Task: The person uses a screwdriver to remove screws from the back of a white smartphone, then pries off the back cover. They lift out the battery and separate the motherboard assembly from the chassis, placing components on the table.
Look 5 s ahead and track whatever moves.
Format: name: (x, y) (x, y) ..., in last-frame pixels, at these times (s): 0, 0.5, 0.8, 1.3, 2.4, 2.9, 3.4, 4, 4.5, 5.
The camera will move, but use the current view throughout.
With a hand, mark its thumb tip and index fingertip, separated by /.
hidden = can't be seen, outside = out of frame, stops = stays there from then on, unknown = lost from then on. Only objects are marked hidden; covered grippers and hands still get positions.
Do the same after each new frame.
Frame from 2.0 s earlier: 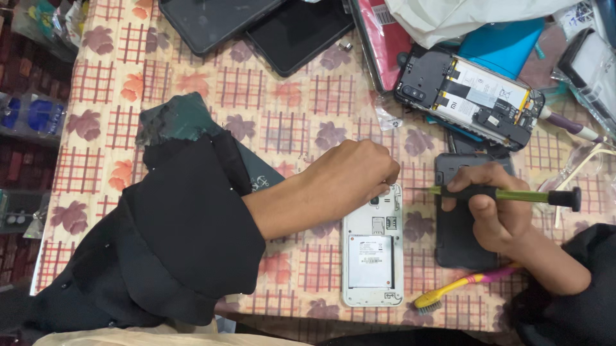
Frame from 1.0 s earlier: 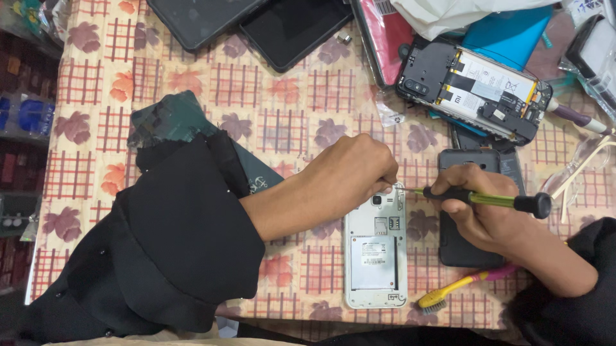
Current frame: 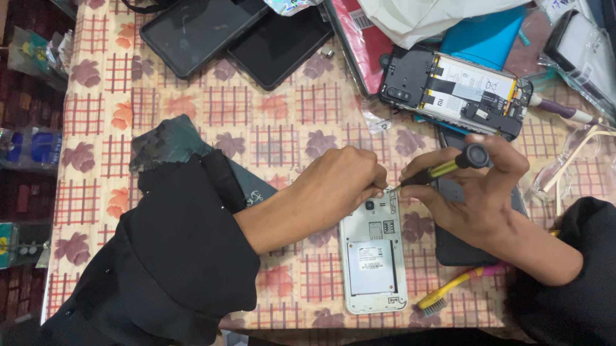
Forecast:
green and black screwdriver: (440, 171) (438, 192) (442, 168) (439, 183) (424, 191) (431, 189) (427, 187) (439, 196) (432, 233) (422, 247)
left hand: (377, 197)/(377, 190) (379, 198)/(377, 190) (376, 198)/(375, 189) (376, 198)/(373, 190) (373, 196)/(373, 192) (378, 199)/(375, 190) (375, 196)/(376, 192) (374, 195)/(369, 190) (349, 213)/(372, 195) (354, 210)/(365, 196)
right hand: (408, 181)/(444, 146) (410, 198)/(467, 180) (415, 186)/(479, 155) (403, 190)/(465, 174) (401, 221)/(455, 187) (415, 198)/(458, 182) (397, 202)/(459, 178) (414, 213)/(479, 190) (486, 234)/(409, 233) (466, 237)/(398, 242)

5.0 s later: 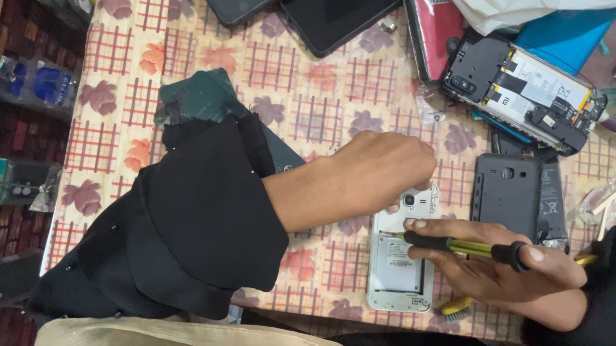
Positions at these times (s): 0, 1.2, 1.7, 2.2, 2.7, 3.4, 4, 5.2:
green and black screwdriver: (460, 246) (438, 248) (444, 245) (439, 254) (442, 246) (447, 252) (453, 258) (502, 221)
left hand: (391, 197)/(406, 185) (393, 190)/(403, 183) (390, 195)/(406, 184) (392, 198)/(418, 184) (401, 191)/(411, 183) (390, 174)/(399, 164) (389, 184)/(391, 165) (387, 180)/(393, 166)
right hand: (519, 244)/(430, 237) (419, 265)/(475, 247) (416, 258)/(472, 226) (413, 259)/(482, 266) (429, 255)/(459, 245) (480, 268)/(427, 234) (500, 278)/(424, 258) (465, 225)/(553, 205)

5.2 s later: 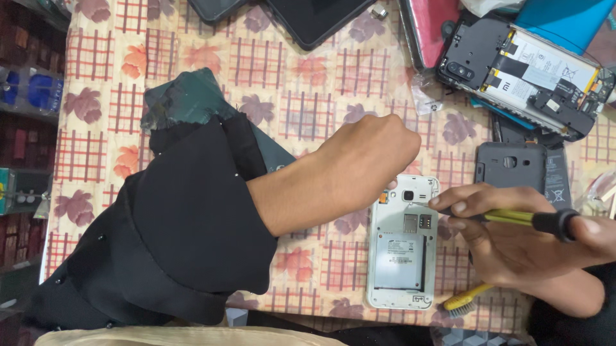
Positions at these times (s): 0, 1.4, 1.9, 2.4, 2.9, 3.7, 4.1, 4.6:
green and black screwdriver: (498, 215) (506, 186) (489, 192) (492, 185) (486, 197) (495, 209) (520, 213) (575, 191)
left hand: (379, 175)/(385, 161) (390, 232)/(403, 182) (388, 230)/(404, 175) (388, 237)/(405, 169) (385, 235)/(403, 168) (387, 235)/(406, 170) (389, 238)/(406, 167) (391, 245)/(398, 176)
right hand: (461, 219)/(549, 200) (467, 194)/(555, 179) (464, 199)/(530, 184) (452, 216)/(534, 182) (459, 207)/(482, 172) (488, 233)/(476, 204) (516, 228)/(495, 199) (508, 181)/(517, 181)

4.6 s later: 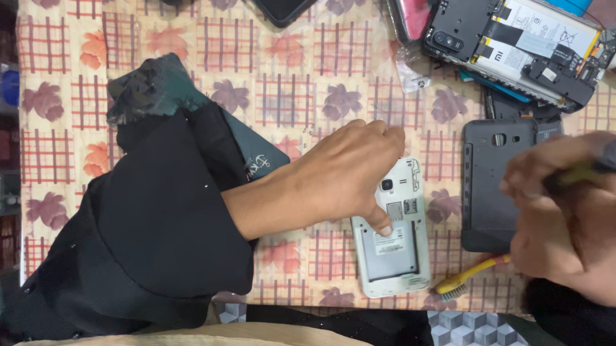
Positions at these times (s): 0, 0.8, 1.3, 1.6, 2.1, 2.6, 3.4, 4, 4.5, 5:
green and black screwdriver: (576, 175) (444, 161) (450, 168) (444, 167) (462, 185) (452, 175) (460, 153) (441, 152) stops
white smartphone chassis: (389, 228) (396, 224) (407, 229) (404, 226) (404, 239) (404, 228) (409, 218) stops
left hand: (379, 237)/(385, 162) (353, 202)/(389, 133) (386, 190)/(389, 158) (385, 184)/(393, 153) (390, 193)/(398, 158) (380, 173)/(409, 137) (403, 199)/(395, 150) (396, 202)/(381, 154) (398, 201)/(379, 152) (400, 200)/(384, 148)
right hand: (503, 165)/(512, 165) (412, 221)/(432, 119) (426, 228)/(434, 145) (423, 225)/(432, 143) (423, 241)/(450, 161) (425, 242)/(435, 140) (430, 202)/(449, 146) (416, 199)/(433, 142) (425, 197)/(440, 146) (428, 198)/(449, 151)

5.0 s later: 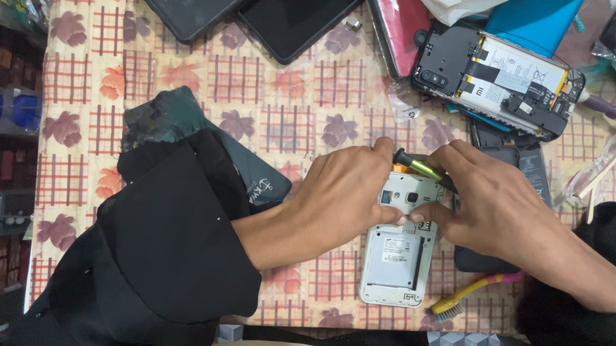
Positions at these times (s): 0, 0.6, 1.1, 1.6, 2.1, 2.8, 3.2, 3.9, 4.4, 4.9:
green and black screwdriver: (430, 173) (431, 173) (440, 158) (549, 165) (535, 180) (532, 192) (517, 202) (523, 214) (492, 200) (463, 187)
right hand: (420, 217)/(438, 173) (422, 215)/(442, 171) (430, 204)/(448, 166) (505, 170)/(558, 143) (495, 183)/(545, 170) (497, 192)/(513, 181) (494, 206)/(525, 178) (471, 206)/(495, 170) (479, 248)/(472, 166) (424, 229)/(447, 171)

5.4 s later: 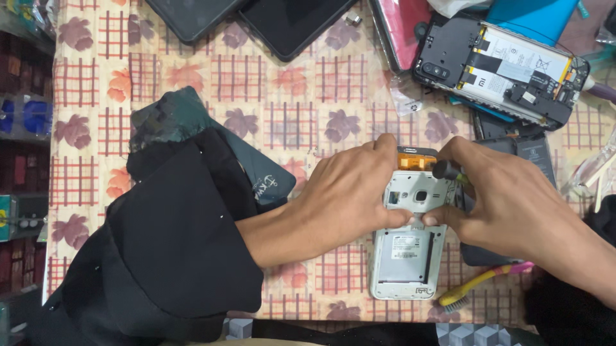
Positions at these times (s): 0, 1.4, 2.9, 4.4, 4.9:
green and black screwdriver: (460, 178) (488, 170) (495, 182) (515, 152) (535, 257)
white smartphone chassis: (410, 235) (415, 224) (423, 227) (439, 230) (437, 230)
left hand: (402, 220)/(384, 170) (407, 208)/(399, 158) (388, 167)/(411, 159) (397, 195)/(407, 179) (397, 193)/(408, 176)
right hand: (428, 222)/(453, 172) (430, 211)/(448, 163) (438, 215)/(454, 165) (491, 177)/(501, 108) (516, 290)/(533, 261)

